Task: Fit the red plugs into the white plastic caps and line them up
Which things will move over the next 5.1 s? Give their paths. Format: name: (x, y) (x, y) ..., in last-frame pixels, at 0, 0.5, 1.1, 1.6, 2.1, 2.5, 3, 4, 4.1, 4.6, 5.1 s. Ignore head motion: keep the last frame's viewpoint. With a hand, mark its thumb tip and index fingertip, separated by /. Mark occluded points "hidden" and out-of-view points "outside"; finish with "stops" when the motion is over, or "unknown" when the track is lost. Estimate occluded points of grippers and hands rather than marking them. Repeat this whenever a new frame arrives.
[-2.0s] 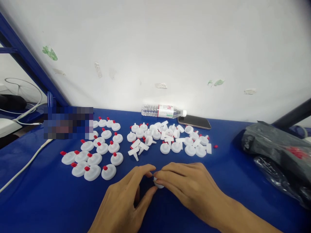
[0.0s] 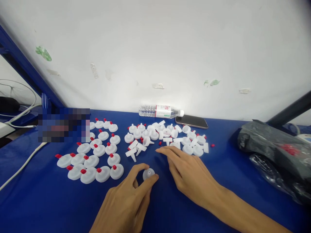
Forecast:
white plastic cap: (149, 174) (150, 176) (152, 178) (153, 178) (151, 183) (123, 179) (119, 176) stops
white plastic cap: (174, 147) (174, 147) (174, 147) (174, 147) (174, 147) (174, 147) (156, 168) (156, 168) stops
small red plug: hidden (161, 163) (155, 174) (155, 176) (141, 175) (129, 174) (116, 173) stops
small red plug: hidden hidden (162, 145) (162, 145) (162, 145) (162, 145) hidden hidden hidden (160, 157) (157, 166)
left hand: (144, 186)/(158, 176) (144, 185)/(158, 179) (142, 187)/(163, 180) (143, 193)/(165, 180) (142, 183)/(154, 176) (117, 179)/(119, 179) (115, 170)/(121, 165) (150, 192)/(161, 171) (150, 192)/(161, 173) (150, 192)/(162, 173) (150, 192)/(163, 170)
right hand: (173, 160)/(157, 149) (164, 161)/(162, 164) (156, 174)/(154, 176) (155, 178)/(151, 177) (153, 190)/(146, 160) (177, 143)/(176, 143) (170, 150)/(161, 145) (165, 161)/(156, 161) (165, 161)/(158, 164) (163, 159)/(155, 159) (159, 167)/(152, 169)

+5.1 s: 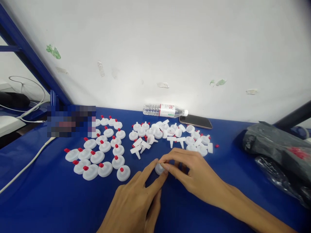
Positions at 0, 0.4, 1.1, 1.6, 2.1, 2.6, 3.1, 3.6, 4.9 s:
white plastic cap: (160, 168) (160, 170) (136, 178) (128, 171) (128, 166) stops
white plastic cap: (172, 140) (172, 140) (172, 139) (168, 146) (164, 160) (164, 175) (159, 176) (160, 176) (160, 173)
small red plug: (162, 164) (160, 166) (140, 167) (125, 168) (126, 162) stops
small red plug: hidden hidden hidden hidden hidden (165, 146) (165, 146) hidden (162, 168)
left hand: (154, 189)/(167, 168) (146, 182)/(160, 168) (130, 177)/(136, 175) (123, 168)/(128, 161) (130, 167)/(130, 154) (155, 185)/(162, 173) (152, 182)/(158, 176) (152, 184)/(161, 179) (149, 184)/(162, 168)
right hand: (164, 164)/(156, 166) (160, 166)/(154, 169) (177, 145)/(171, 139) (171, 152)/(166, 141) (164, 165)/(162, 156) (160, 179)/(158, 171) (165, 169)/(163, 161) (165, 157)/(169, 162) (159, 172)/(162, 171)

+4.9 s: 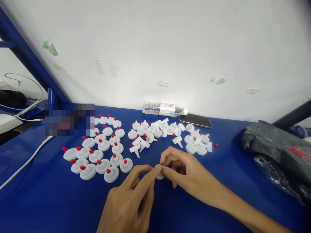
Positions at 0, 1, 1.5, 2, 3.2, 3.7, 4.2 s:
white plastic cap: (159, 172) (131, 175) (117, 177) stops
white plastic cap: (177, 140) (179, 145) (176, 150) (172, 183) (173, 180) (165, 171) (160, 170)
small red plug: (161, 167) (130, 171) (115, 173) stops
small red plug: hidden hidden hidden hidden (165, 148) (164, 156) (162, 168)
right hand: (158, 171)/(161, 170) (180, 146)/(176, 141) (172, 151)/(169, 150) (170, 152)/(165, 153) (171, 148)/(164, 140) (169, 150)/(167, 151) (164, 167)/(157, 169)

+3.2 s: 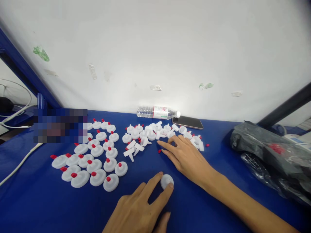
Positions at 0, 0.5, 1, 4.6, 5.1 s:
white plastic cap: (167, 182) (158, 174) (153, 173) (103, 181) (103, 181)
small red plug: (207, 145) (207, 145) (207, 145) hidden (167, 152)
small red plug: (159, 151) (158, 159) (155, 171) (100, 177) (100, 177)
left hand: (155, 207)/(171, 184) (153, 198)/(163, 176) (151, 194)/(160, 172) (156, 206)/(171, 181) (164, 201)/(167, 182)
right hand: (165, 150)/(158, 143) (163, 152)/(161, 153) (157, 170)/(150, 172) (209, 128)/(211, 138) (163, 153)/(164, 155)

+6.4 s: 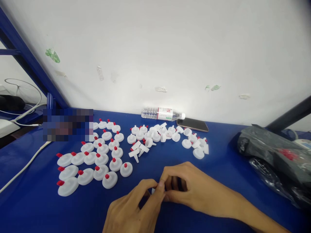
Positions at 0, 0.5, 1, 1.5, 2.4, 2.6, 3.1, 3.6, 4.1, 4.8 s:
white plastic cap: (155, 190) (125, 180) (109, 172) stops
white plastic cap: (134, 153) (134, 153) (134, 153) (134, 153) (145, 163) (160, 182) (154, 176) (149, 177) (153, 183) (155, 185)
small red plug: (144, 167) (123, 168) (104, 168) stops
small red plug: hidden hidden hidden hidden hidden hidden hidden hidden (169, 155) (156, 176)
left hand: (154, 196)/(165, 184) (114, 178)/(123, 176) (102, 169)/(106, 164) (120, 167)/(124, 157) (135, 178)/(151, 172) (144, 193)/(165, 184) (148, 181)/(158, 170) (148, 176)/(151, 166) (156, 187)/(153, 178) (161, 192)/(159, 179)
right hand: (165, 198)/(163, 199) (167, 179)/(156, 187) (168, 179)/(157, 189) (164, 175)/(152, 171) (169, 163)/(161, 160) (193, 134)/(190, 133) (208, 138)/(207, 138) (212, 132)/(207, 129) (173, 153)/(171, 156) (158, 176)/(154, 178)

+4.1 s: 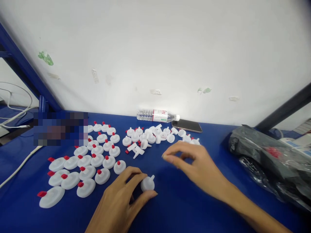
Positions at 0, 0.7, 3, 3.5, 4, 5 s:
white plastic cap: (148, 184) (150, 186) hidden (109, 175) stops
white plastic cap: (181, 144) (181, 144) (181, 144) (181, 144) (181, 144) (152, 190)
small red plug: (163, 157) (150, 177) hidden (107, 171) stops
small red plug: hidden hidden hidden hidden (168, 151) (153, 185)
right hand: (167, 155)/(165, 157) (153, 178)/(149, 179) (177, 142)/(175, 146) (188, 144)/(187, 144) (168, 152)/(166, 153) (151, 185)/(150, 189)

